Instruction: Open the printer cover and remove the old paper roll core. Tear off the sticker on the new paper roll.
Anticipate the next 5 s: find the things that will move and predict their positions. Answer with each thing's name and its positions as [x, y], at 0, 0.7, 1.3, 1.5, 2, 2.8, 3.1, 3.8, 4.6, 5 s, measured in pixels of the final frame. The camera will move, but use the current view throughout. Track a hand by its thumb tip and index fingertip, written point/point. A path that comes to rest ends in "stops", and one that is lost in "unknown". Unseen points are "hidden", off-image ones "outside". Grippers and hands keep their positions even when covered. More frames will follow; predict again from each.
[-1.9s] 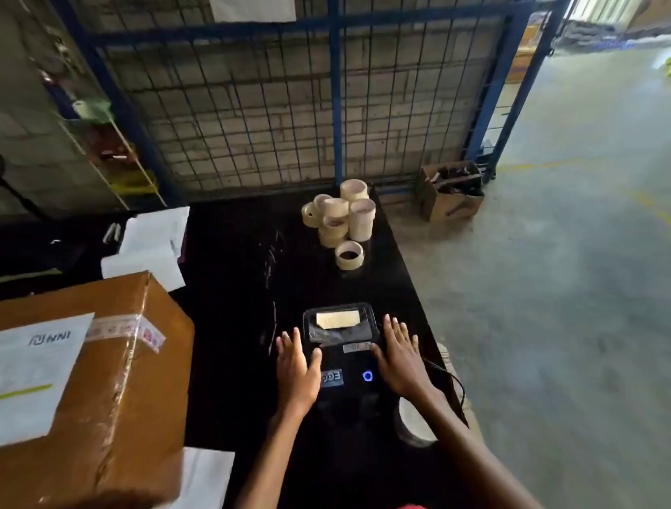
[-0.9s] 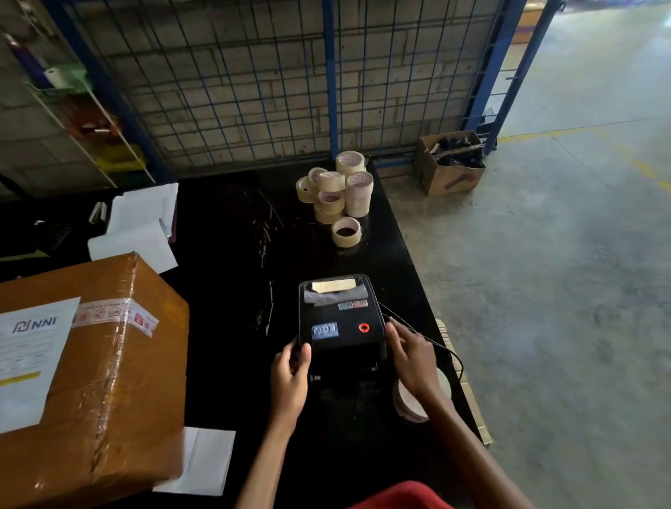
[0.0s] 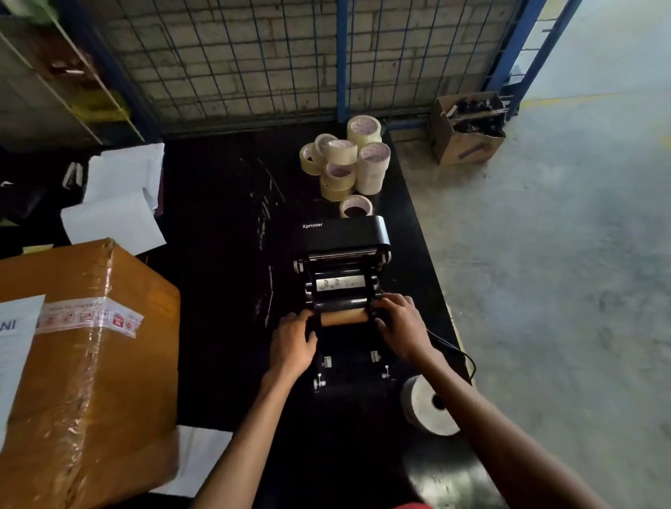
brown cardboard roll core: [344, 317] [351, 357] [386, 470] [395, 479] [372, 500] [349, 445] [350, 452] [354, 473] stops
white paper roll: [430, 405] [430, 405] [430, 405] [430, 405] [430, 405] [430, 405] [430, 405] [440, 411] [394, 398] [395, 405]
black roll spindle: [370, 314] [383, 355] [419, 450] [430, 457] [402, 466] [415, 463] hidden hidden hidden hidden
black spindle end cap: [318, 318] [321, 361] [296, 432] hidden hidden hidden hidden hidden hidden hidden
small red sticker: hidden hidden hidden hidden hidden hidden hidden [438, 430] [420, 429] [419, 432]
left hand: [312, 330]/[310, 312] [320, 359]/[320, 356] [309, 446]/[292, 436] [313, 444]/[293, 433] [372, 486]/[371, 449] [347, 450]/[344, 422] [370, 425]/[369, 409] [418, 410]/[410, 387] [393, 402]/[370, 375] [397, 411]/[366, 374]
right hand: [377, 322]/[373, 304] [387, 361]/[383, 347] [423, 459]/[417, 446] [435, 471]/[427, 460] [407, 477]/[401, 462] [426, 478]/[429, 466] [442, 446]/[462, 419] [442, 440]/[457, 420] [409, 395]/[404, 375] [413, 406]/[417, 394]

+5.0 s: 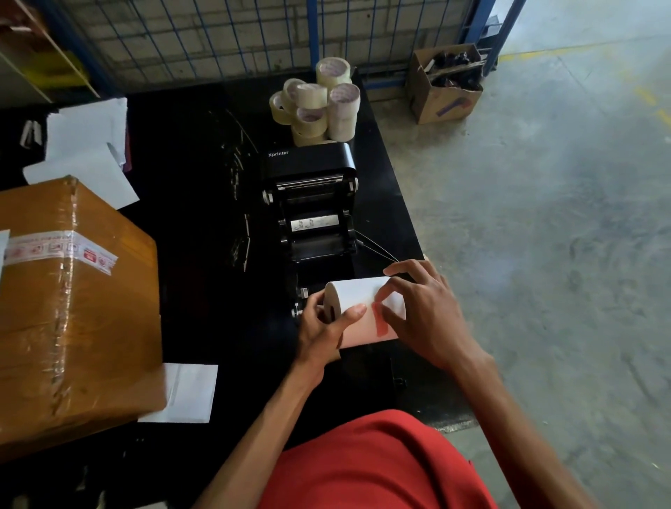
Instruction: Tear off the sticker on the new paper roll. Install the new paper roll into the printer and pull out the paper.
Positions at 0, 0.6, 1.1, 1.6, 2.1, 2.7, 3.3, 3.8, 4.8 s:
white paper roll: [363, 311] [343, 306] [325, 307] [332, 308] [329, 311] [333, 313] [349, 326] [361, 318] [383, 316]
black roll spindle: hidden [395, 375] [392, 380] [391, 384] [428, 329] [402, 304] hidden hidden [344, 313]
small red sticker: [380, 319] [419, 345] [390, 335] stops
left hand: [362, 309]/[336, 290] [334, 303]/[322, 296] [315, 303]/[308, 296] [322, 303]/[315, 296] [315, 304]/[320, 302] [318, 307]/[324, 301] [337, 319]/[334, 305] [342, 299]/[340, 291] [274, 379]/[262, 370]
right hand: [377, 307]/[381, 298] [436, 336]/[435, 334] [393, 330]/[401, 315] [399, 388]/[401, 385] [453, 343]/[450, 335] [426, 310]/[421, 296] [381, 331]/[378, 329] [392, 316]/[373, 311] [409, 317]/[389, 304]

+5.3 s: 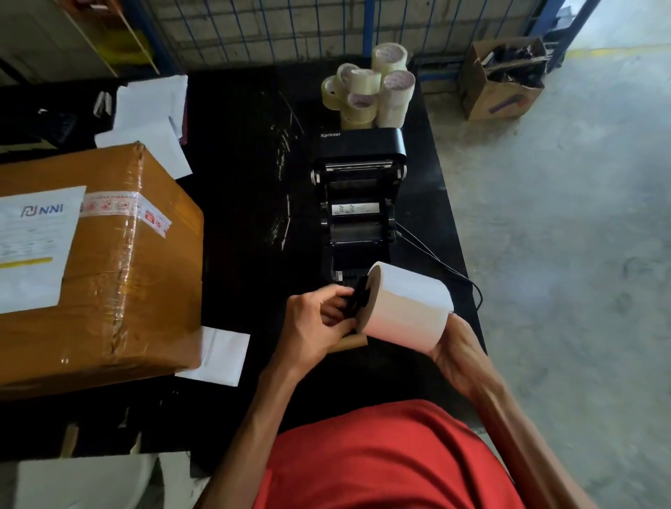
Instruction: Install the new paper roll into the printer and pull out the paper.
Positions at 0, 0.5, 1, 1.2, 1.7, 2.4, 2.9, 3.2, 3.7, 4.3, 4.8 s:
white paper roll: [405, 306] [400, 308] [389, 228] [378, 210] [364, 219] [356, 230] [359, 236] [359, 238] [358, 237] stops
black roll spindle: [397, 275] [417, 247] [441, 215] [431, 193] hidden hidden hidden hidden hidden hidden hidden
black spindle end cap: [358, 297] [361, 292] [341, 219] [331, 203] hidden hidden hidden hidden hidden hidden hidden
left hand: [358, 324]/[356, 292] [358, 303]/[351, 285] [333, 226]/[336, 217] [322, 211]/[326, 200] [324, 221]/[328, 215] [323, 232]/[324, 230] [324, 237]/[326, 236] [320, 243]/[325, 240] [326, 250]/[327, 248] [336, 235]/[332, 249] [337, 236]/[324, 216]
right hand: [429, 310]/[409, 300] [427, 309]/[409, 305] [426, 242]/[440, 237] [414, 219]/[422, 217] [396, 225]/[397, 216] [385, 236]/[384, 223] [386, 240]/[386, 230] [386, 244]/[386, 233] [383, 241]/[385, 230] [382, 238]/[384, 243] [382, 234]/[388, 213]

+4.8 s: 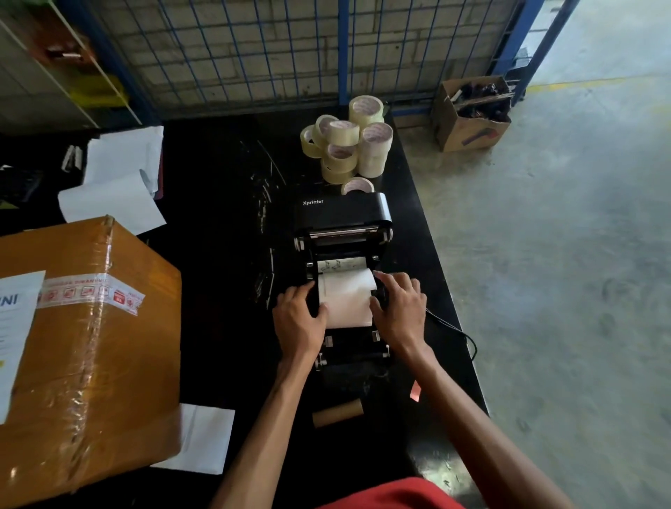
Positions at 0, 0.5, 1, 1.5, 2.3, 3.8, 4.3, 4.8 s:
white paper roll: [346, 298] [345, 293] [346, 302] [348, 300] [346, 302] [347, 302] [348, 303] [351, 313]
left hand: [325, 303]/[310, 281] [327, 311]/[321, 294] [329, 329]/[329, 336] [331, 321]/[325, 324] [355, 360]/[348, 338] [358, 376]/[353, 343] [359, 382]/[358, 353] [352, 390]/[349, 381]
right hand: [372, 298]/[377, 275] [363, 304]/[357, 300] [367, 337]/[368, 320] [369, 321]/[382, 313] [371, 323]/[378, 300] [374, 343]/[378, 340] [371, 351]/[378, 352] [377, 382]/[383, 383]

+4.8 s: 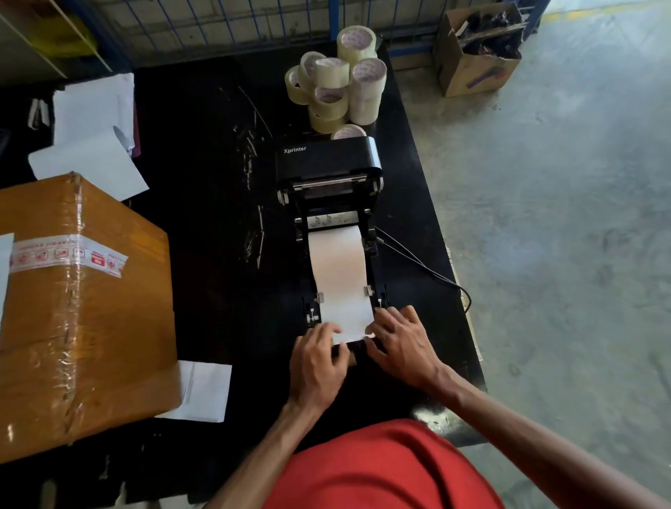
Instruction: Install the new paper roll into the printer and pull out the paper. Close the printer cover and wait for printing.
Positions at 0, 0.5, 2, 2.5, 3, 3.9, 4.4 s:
black label printer cover: [329, 168] [329, 168] [340, 262] [342, 274] stops
white paper roll: [339, 268] [338, 272] [351, 378] stops
left hand: [343, 343]/[340, 334] [332, 338]/[331, 354] [306, 289]/[300, 302] [308, 315]/[303, 317] stops
right hand: [368, 335]/[375, 336] [370, 333]/[376, 350] [382, 277]/[383, 281] [383, 303]/[387, 294] stops

